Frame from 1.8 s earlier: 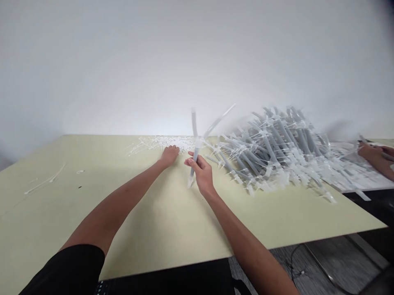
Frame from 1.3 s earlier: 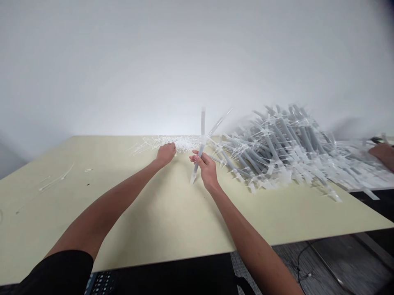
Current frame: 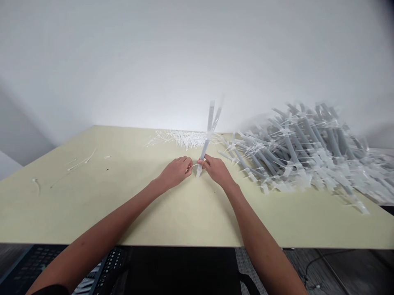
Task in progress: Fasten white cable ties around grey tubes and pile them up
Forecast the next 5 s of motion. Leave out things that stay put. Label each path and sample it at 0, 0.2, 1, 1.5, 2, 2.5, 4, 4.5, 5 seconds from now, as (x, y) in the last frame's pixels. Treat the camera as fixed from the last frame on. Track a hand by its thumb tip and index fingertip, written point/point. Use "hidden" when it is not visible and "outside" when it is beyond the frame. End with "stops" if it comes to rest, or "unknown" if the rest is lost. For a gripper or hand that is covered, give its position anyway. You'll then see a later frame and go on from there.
grey Y-shaped tube: (207, 141) (207, 141) (206, 142) (205, 140) (204, 140) (204, 141) (203, 140) (200, 141) (199, 144)
left hand: (191, 167)/(191, 169) (194, 170)/(194, 170) (195, 168)/(193, 171) (193, 167)/(191, 170) (192, 165)/(191, 168) (191, 165)/(190, 169) (190, 168)/(189, 170) (187, 167)/(185, 168) (191, 166)/(189, 177)
right hand: (200, 161)/(201, 164) (200, 161)/(201, 165) (200, 159)/(202, 166) (198, 161)/(195, 161) (196, 167)/(195, 160) stops

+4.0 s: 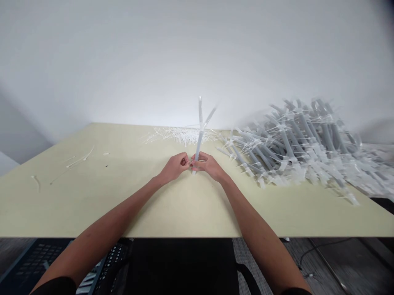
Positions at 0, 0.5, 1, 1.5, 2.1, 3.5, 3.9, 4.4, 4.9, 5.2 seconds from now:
grey Y-shaped tube: (201, 136) (199, 137) (197, 140) (202, 134) (210, 145) (210, 141) (215, 140) (216, 141) (214, 134) (211, 133)
white cable tie: (191, 162) (189, 161) (191, 165) (190, 156) (192, 160) (190, 160) (198, 156) (215, 154) hidden hidden
left hand: (188, 163)/(187, 165) (186, 162)/(183, 164) (189, 162)/(188, 172) (190, 157)/(189, 162) (192, 162)/(191, 162) (188, 158)/(187, 163) (198, 160)/(196, 160) (221, 162)/(215, 160) (180, 145)/(178, 145) (180, 142)/(180, 141)
right hand: (194, 162)/(193, 159) (195, 162)/(192, 158) (194, 162)/(192, 161) (197, 157)/(192, 155) (196, 156)/(197, 155) (195, 155)/(198, 155) (207, 147)/(204, 149) (217, 144)/(208, 147) (205, 149)/(205, 149) (200, 157)/(202, 155)

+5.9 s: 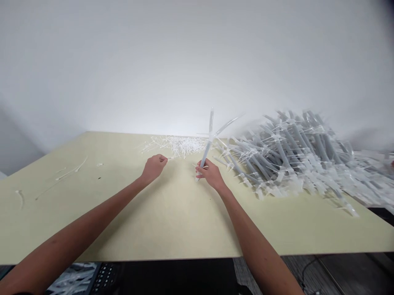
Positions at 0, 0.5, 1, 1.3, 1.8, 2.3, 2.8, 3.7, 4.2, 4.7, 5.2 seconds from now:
grey Y-shaped tube: (209, 146) (206, 146) (207, 145) (205, 146) (206, 147) (205, 146) (204, 145) (201, 145) (204, 147) (203, 146) (200, 148)
white cable tie: hidden (176, 177) (174, 179) (184, 171) (186, 172) (190, 173) (193, 176) (189, 171) (188, 173) (189, 173) (189, 176)
left hand: (166, 160)/(166, 162) (176, 173)/(177, 170) (177, 172)/(176, 174) (177, 166)/(176, 167) (178, 166)/(177, 171) (187, 170)/(186, 176) (200, 187)/(192, 180) (187, 174)/(186, 178) (186, 173)/(186, 177) (185, 174)/(185, 177) (187, 176)/(185, 179)
right hand: (197, 168)/(199, 166) (197, 167)/(198, 166) (202, 160)/(197, 166) (197, 168)/(196, 168) (196, 169)/(196, 168) (196, 171)/(197, 170) (195, 171)/(197, 172) (191, 177)/(193, 170) (192, 177)/(193, 171) (192, 177)/(193, 171) (192, 174)/(193, 172)

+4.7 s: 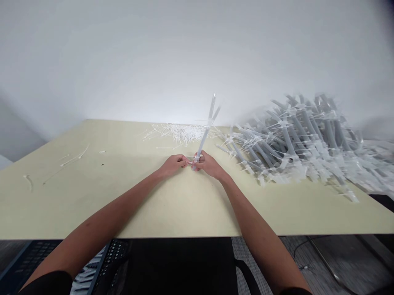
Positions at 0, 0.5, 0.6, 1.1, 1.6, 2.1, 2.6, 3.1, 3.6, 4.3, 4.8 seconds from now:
grey Y-shaped tube: (206, 133) (203, 135) (205, 135) (202, 133) (204, 134) (208, 132) (212, 137) (211, 137) (214, 139) (211, 138) (210, 136)
right hand: (194, 164)/(195, 158) (194, 161)/(195, 159) (195, 159)/(196, 159) (193, 160)/(194, 158) (192, 165)/(196, 158) (196, 159)/(198, 155) (196, 154)/(195, 155) stops

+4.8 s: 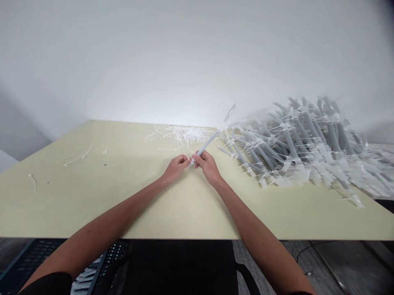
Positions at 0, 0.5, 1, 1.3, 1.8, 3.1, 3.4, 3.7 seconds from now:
grey Y-shaped tube: (212, 138) (214, 142) (214, 143) (212, 144) (215, 145) (213, 142) (205, 142) (201, 144)
white cable tie: (192, 160) (192, 159) (190, 159) (189, 159) (191, 158) (191, 160) (191, 164) (190, 167)
left hand: (191, 160)/(188, 165) (190, 158)/(189, 161) (187, 156)/(187, 159) (187, 155)/(185, 159) (189, 157)/(187, 160) (187, 155)/(189, 161) (172, 150)/(174, 152) (169, 150)/(171, 152)

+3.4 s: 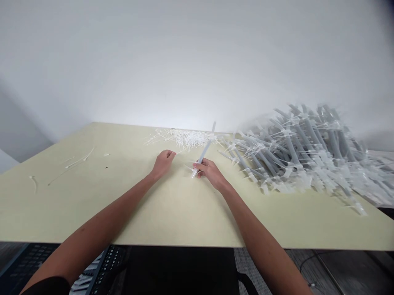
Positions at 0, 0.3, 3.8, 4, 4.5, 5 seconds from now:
right hand: (195, 165)/(196, 166) (195, 166)/(196, 168) (176, 211)/(177, 203) (175, 211)/(177, 203) stops

